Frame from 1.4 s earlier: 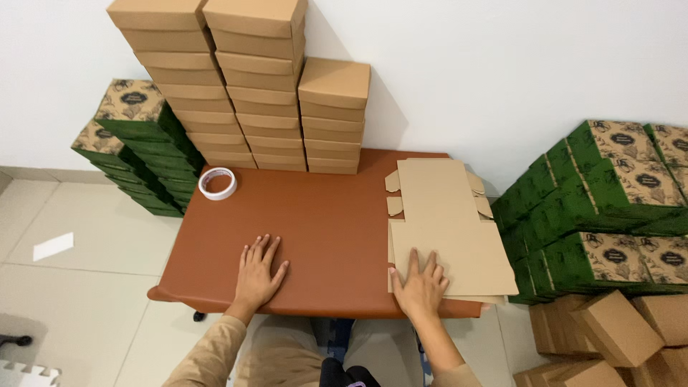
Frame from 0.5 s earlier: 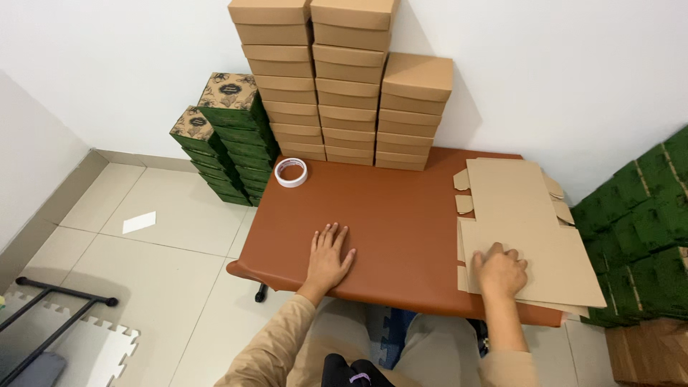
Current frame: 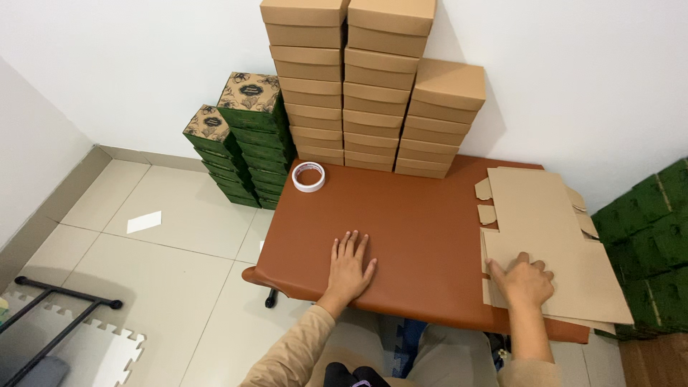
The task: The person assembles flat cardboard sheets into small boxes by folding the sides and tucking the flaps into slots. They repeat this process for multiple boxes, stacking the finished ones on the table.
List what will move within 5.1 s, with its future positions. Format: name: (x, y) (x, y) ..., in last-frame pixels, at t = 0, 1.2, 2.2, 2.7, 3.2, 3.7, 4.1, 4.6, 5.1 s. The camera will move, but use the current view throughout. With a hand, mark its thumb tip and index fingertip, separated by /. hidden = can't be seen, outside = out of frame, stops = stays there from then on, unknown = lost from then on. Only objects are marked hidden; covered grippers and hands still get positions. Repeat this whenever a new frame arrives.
flat brown cardboard box blank: (545, 246) (545, 247) (547, 246) (546, 246) (546, 246) (563, 241) (574, 247) (446, 261) (427, 255)
left hand: (375, 260)/(368, 237) (374, 260)/(366, 238) (376, 262)/(369, 239) (377, 261)/(369, 239) (377, 262)/(369, 240) (376, 264)/(369, 240) (374, 262)/(369, 237) (366, 326)/(383, 300) (394, 315)/(403, 309)
right hand: (490, 260)/(522, 263) (493, 263)/(509, 275) (504, 268)/(508, 265) (501, 268)/(506, 266) (502, 267)/(506, 265) (540, 270)/(538, 259) (580, 293)/(573, 278) (404, 320)/(403, 290) (458, 324)/(446, 313)

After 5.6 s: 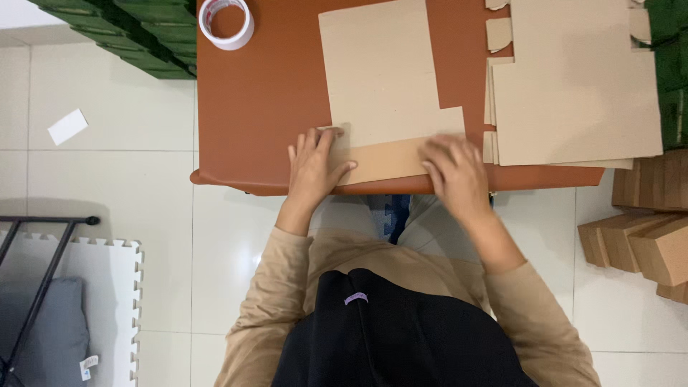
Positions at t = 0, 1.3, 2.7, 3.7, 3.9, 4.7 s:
flat brown cardboard box blank: (387, 108) (385, 106) (394, 100) (390, 90) (388, 90) (367, 121)
left hand: (351, 168)/(340, 134) (353, 175)/(349, 156) (370, 197)/(374, 178) (362, 172)/(357, 175) (359, 174)/(361, 172) (377, 226)/(376, 199)
right hand: (424, 161)/(424, 150) (385, 204)/(388, 161) (421, 189)/(418, 179) (374, 191)/(362, 179) (431, 183)/(423, 172) (422, 197)/(419, 197)

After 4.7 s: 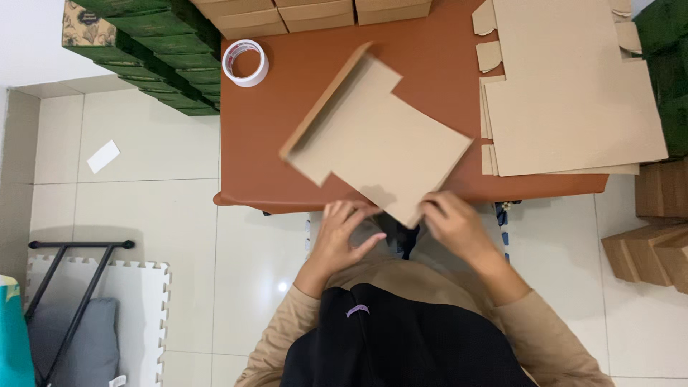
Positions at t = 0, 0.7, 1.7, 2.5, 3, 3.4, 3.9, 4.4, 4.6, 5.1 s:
flat brown cardboard box blank: (371, 140) (386, 154) (401, 155) (405, 155) (402, 153) (424, 132) (387, 156) (382, 171) (377, 169) (376, 156)
left hand: (383, 236)/(380, 210) (367, 205)/(380, 194) (369, 177)/(353, 147) (358, 166)/(359, 151) (399, 183)/(389, 134) (382, 201)/(376, 172) (295, 161)/(319, 127) (368, 251)/(377, 217) (344, 225)/(359, 216) (340, 184)/(305, 164)
right hand: (427, 209)/(424, 209) (432, 213)/(418, 202) (424, 162)/(432, 139) (417, 224)/(415, 200) (449, 130)/(451, 116) (499, 139)/(501, 126) (431, 211)/(435, 178) (425, 226)/(428, 214) (449, 205)/(431, 199) (418, 155)/(415, 123)

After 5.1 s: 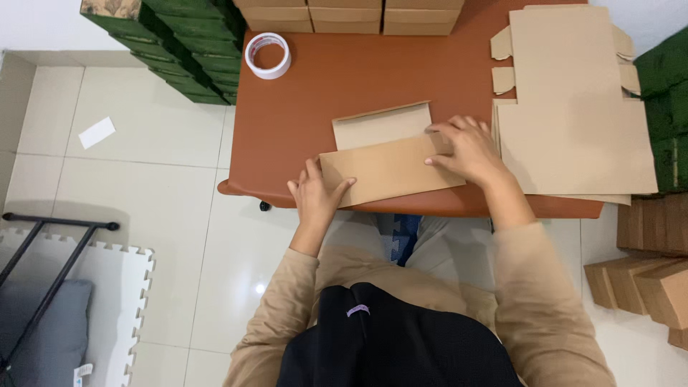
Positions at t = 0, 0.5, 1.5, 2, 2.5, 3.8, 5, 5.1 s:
flat brown cardboard box blank: (389, 159) (395, 157) (395, 156) (394, 159) (393, 157) (387, 146) (409, 141) (409, 140)
left hand: (351, 183)/(319, 159) (348, 173)/(356, 157) (344, 168)/(343, 144) (343, 168)/(340, 140) (326, 170)/(335, 134) (389, 222)/(404, 183) (397, 175)/(390, 149) (395, 176)/(397, 153)
right hand: (430, 163)/(430, 132) (372, 218)/(377, 185) (344, 180)/(347, 147) (396, 163)/(408, 130) (404, 164)/(411, 132) (462, 211)/(429, 177) (428, 186)/(454, 160) (430, 185)/(448, 174)

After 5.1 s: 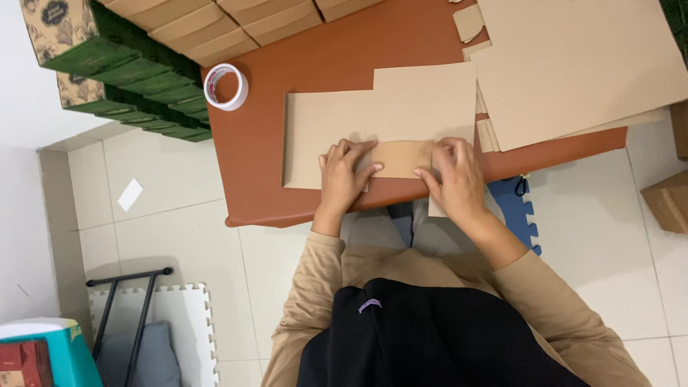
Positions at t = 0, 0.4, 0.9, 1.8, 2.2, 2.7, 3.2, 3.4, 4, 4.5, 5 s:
flat brown cardboard box blank: (382, 129) (383, 130) (381, 130) (383, 129) (382, 128) (379, 129) (372, 134) (371, 150) (400, 171) (414, 144) (413, 143)
left hand: (379, 169)/(375, 145) (375, 162)/(377, 149) (374, 164)/(376, 150) (430, 166)/(421, 156) (430, 167)/(421, 156) (426, 202)/(433, 170) (421, 215)/(398, 179) (384, 235)/(378, 205) (279, 192)/(263, 173) (359, 226)/(360, 180) (358, 216)/(362, 186)
right hand: (417, 168)/(432, 151) (379, 190)/(378, 185) (438, 208)/(439, 183) (432, 180)/(451, 138) (458, 174)/(457, 139) (438, 221)/(423, 207) (420, 220)/(420, 211) (414, 241)/(407, 213) (445, 175)/(436, 171) (413, 186)/(406, 181) (418, 205)/(399, 185)

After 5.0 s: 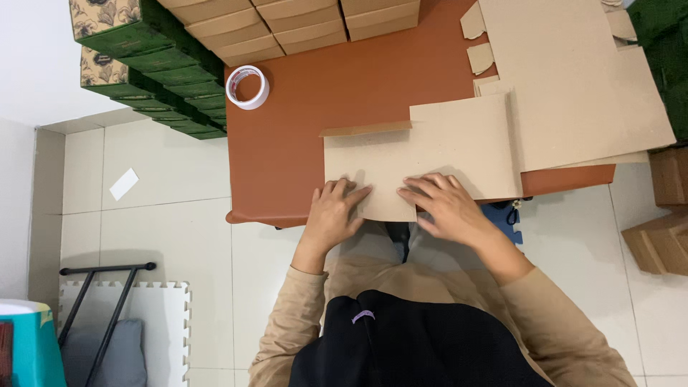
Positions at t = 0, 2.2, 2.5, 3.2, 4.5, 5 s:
flat brown cardboard box blank: (421, 158) (421, 149) (421, 149) (421, 153) (422, 148) (435, 144)
left hand: (361, 222)/(368, 194) (372, 182)/(384, 170) (373, 182)/(381, 168) (330, 209)/(340, 195) (327, 178)/(335, 171) (367, 189)/(372, 163)

